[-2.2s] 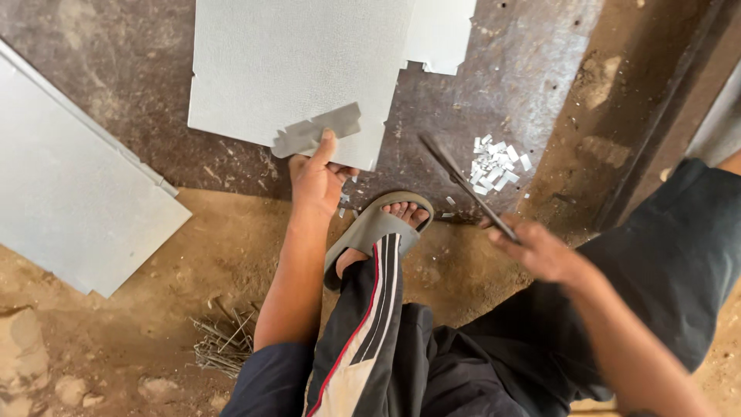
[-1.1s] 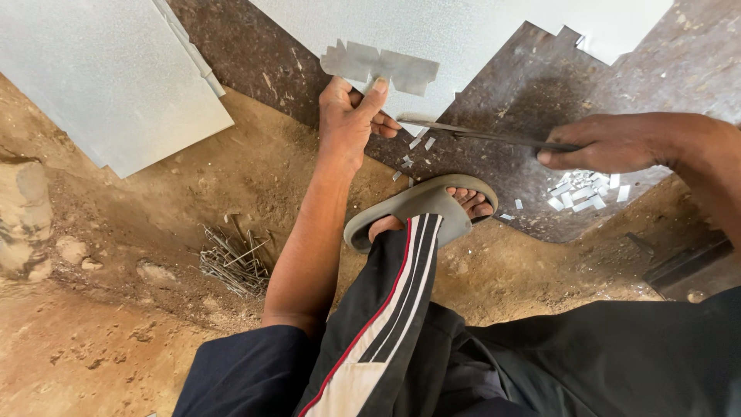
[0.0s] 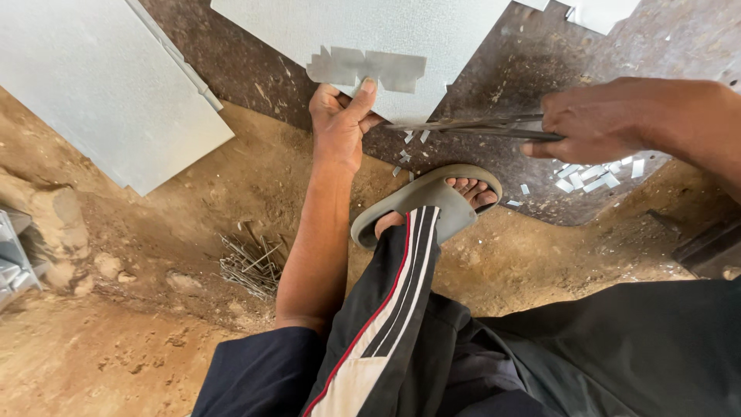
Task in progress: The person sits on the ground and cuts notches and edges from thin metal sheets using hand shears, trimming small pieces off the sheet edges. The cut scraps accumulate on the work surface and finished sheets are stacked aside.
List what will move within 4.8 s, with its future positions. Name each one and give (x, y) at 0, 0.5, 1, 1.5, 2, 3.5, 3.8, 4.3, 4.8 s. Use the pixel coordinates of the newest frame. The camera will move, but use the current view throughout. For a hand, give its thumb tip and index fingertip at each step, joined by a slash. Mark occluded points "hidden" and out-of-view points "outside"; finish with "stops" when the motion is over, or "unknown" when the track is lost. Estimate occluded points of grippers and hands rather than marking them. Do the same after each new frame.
long steel hand shears: (477, 126) (575, 263) (560, 281) stops
small notched metal template: (366, 70) (453, 74) (502, 92) (456, 70) (452, 72) (471, 170) stops
thin galvanized metal sheet: (365, 25) outside outside outside outside outside outside outside outside
left hand: (370, 81)/(361, 85) (441, 81)/(452, 77) (468, 69)/(494, 64) (468, 63)/(498, 66) (469, 62)/(492, 59) (455, 107)/(459, 72) (467, 103)/(470, 62) (348, 86)/(365, 61) (408, 59)/(398, 34)
right hand: (521, 148)/(569, 150) (552, 305)/(557, 314) (553, 157)/(553, 141) (545, 83)/(544, 81) (535, 73)/(538, 71) (554, 78)/(556, 63) (546, 88)/(584, 55) (404, 301)/(493, 166) (507, 96)/(499, 93)

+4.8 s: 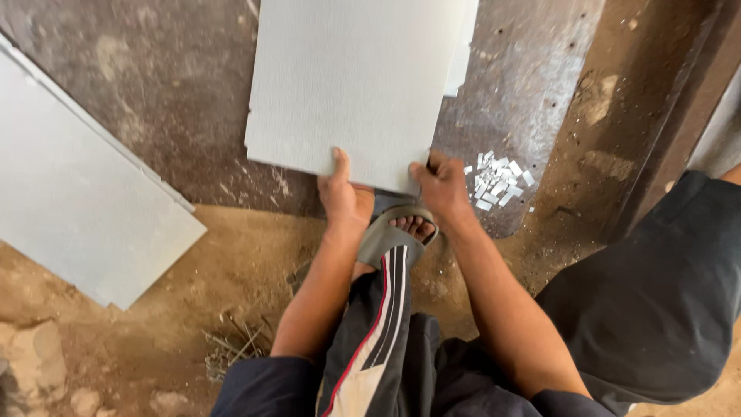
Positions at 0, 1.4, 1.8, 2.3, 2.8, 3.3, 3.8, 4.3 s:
small notched metal template: (388, 199) (388, 199) (388, 199) (372, 188) (404, 174) (442, 158) stops
thin galvanized metal sheet: (353, 75) (371, 89) (372, 90) (374, 89) (373, 91) stops
left hand: (332, 147)/(324, 133) (310, 166)/(279, 127) (315, 168)/(288, 132) (363, 206)/(359, 193) (370, 187)/(379, 176) (424, 175)/(428, 160) (422, 174)/(430, 166) (428, 180)/(433, 167)
right hand: (410, 155)/(406, 155) (434, 171)/(461, 124) (435, 166)/(454, 129) (437, 165)/(456, 129) (436, 167)/(455, 130) (438, 168)/(458, 129) (437, 169)/(457, 128) (439, 161)/(464, 133)

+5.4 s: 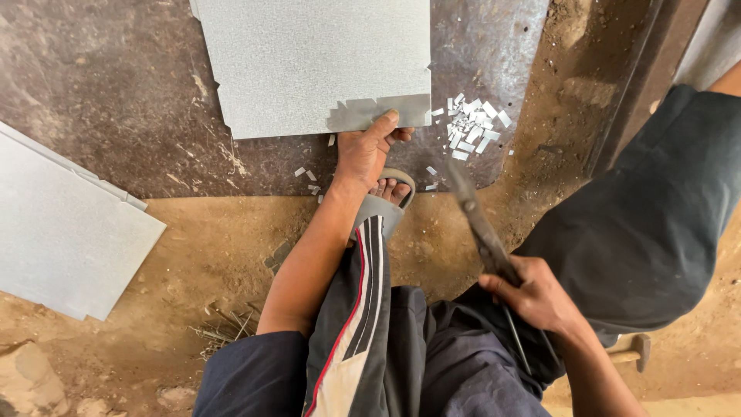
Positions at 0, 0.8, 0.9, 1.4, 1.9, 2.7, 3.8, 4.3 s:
long steel hand shears: (491, 253) (464, 163) (462, 160) (443, 150) (488, 179) (441, 177) (451, 168) (404, 136)
small notched metal template: (379, 112) (384, 108) (384, 108) (381, 107) (383, 107) (391, 102) (306, 101) (274, 114)
thin galvanized metal sheet: (318, 49) (322, 55) (322, 52) (318, 51) (323, 54) (328, 44) (274, 57) (274, 76)
left hand: (392, 114)/(395, 105) (396, 106)/(403, 101) (397, 106)/(403, 99) (394, 103)/(401, 97) (395, 103)/(405, 98) (406, 97)/(413, 90) (318, 115)/(334, 117) (279, 130)/(290, 139)
right hand: (481, 277)/(495, 284) (445, 212)/(443, 235) (439, 208)/(438, 230) (429, 193)/(430, 222) (448, 217)/(439, 233) (429, 210)/(422, 205) (460, 221)/(448, 211) (452, 141)/(460, 129)

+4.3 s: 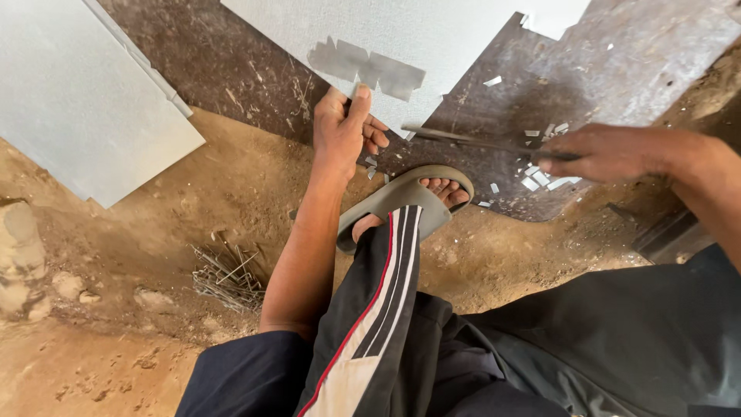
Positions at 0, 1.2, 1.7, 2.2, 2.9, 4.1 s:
long steel hand shears: (486, 144) (468, 129) (501, 149) (537, 310) (557, 317) (557, 317)
small notched metal template: (366, 68) (372, 74) (396, 67) (461, 45) (513, 91) (398, 149)
thin galvanized metal sheet: (382, 25) (385, 37) (398, 16) outside outside outside
left hand: (364, 87)/(368, 100) (368, 93)/(369, 104) (397, 88)/(398, 98) (454, 56)/(469, 84) (516, 104)/(552, 58) unknown
right hand: (534, 168)/(538, 155) (512, 148)/(534, 152) (541, 193)/(558, 193) (507, 283)/(522, 278) (578, 73)/(553, 86) (546, 82)/(553, 68)

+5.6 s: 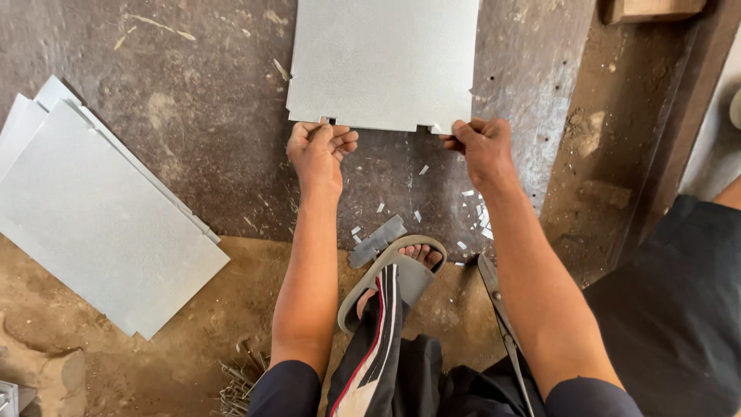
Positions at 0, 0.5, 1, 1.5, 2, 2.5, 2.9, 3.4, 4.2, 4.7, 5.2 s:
long steel hand shears: (507, 330) (507, 330) (496, 337) (578, 314) (573, 219) (568, 206) stops
thin galvanized metal sheet: (384, 49) (466, 118) stops
thin galvanized metal sheet: (98, 220) (98, 220) (83, 262) (60, 257) (162, 212) (355, 127) (372, 136) (380, 125) (382, 136) (378, 144) (385, 131)
left hand: (327, 117)/(326, 120) (260, 243)/(254, 241) (180, 271)/(194, 267) (105, 261)/(109, 241) (159, 242)/(162, 238) (373, 197)/(359, 172) (318, 202)/(309, 189) (312, 191)/(294, 170) (327, 198)/(298, 165) (363, 230)/(349, 207) (382, 246)/(371, 223)
right hand: (450, 113)/(441, 122) (516, 289)/(527, 284) (501, 332)/(527, 325) (550, 293)/(557, 283) (526, 229)/(554, 215) (448, 166)/(417, 182) (430, 198)/(425, 199) (435, 179)/(464, 134) (439, 184)/(456, 145) stops

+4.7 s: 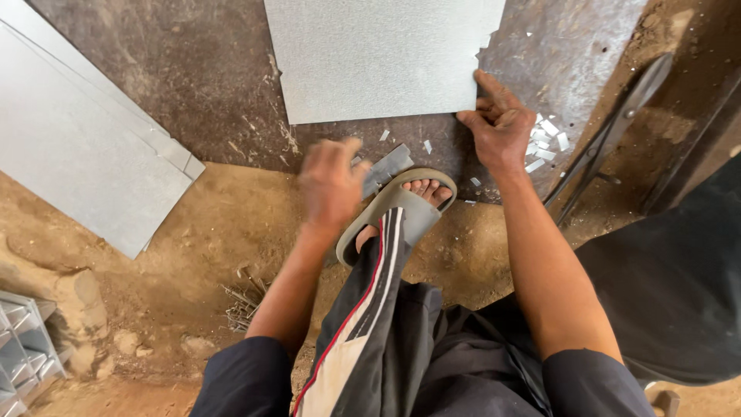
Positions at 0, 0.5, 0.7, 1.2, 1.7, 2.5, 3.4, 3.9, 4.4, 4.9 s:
long steel hand shears: (608, 137) (608, 137) (608, 137) (608, 137) (608, 137) (608, 137) (600, 145) (600, 148) (611, 150) (562, 172)
small notched metal template: (384, 169) (382, 163) (389, 160) (443, 97) (447, 98) (429, 102) stops
thin galvanized metal sheet: (376, 46) (377, 25) (376, 25) (371, 27) (372, 32) (369, 33) (365, 32) (365, 42) (367, 40) (365, 21)
left hand: (360, 158)/(344, 131) (382, 178)/(370, 150) (387, 174)/(379, 139) (435, 93)/(452, 68) (436, 115)/(445, 104) (468, 158)/(461, 145) (449, 101)/(449, 87) stops
right hand: (451, 102)/(474, 56) (454, 101)/(478, 52) (454, 100)/(479, 49) (455, 100)/(480, 46) (457, 102)/(480, 51) (468, 98)/(494, 70) (546, 191)/(572, 197) (541, 207)/(563, 211) (555, 208)/(559, 210) (513, 230)/(496, 239)

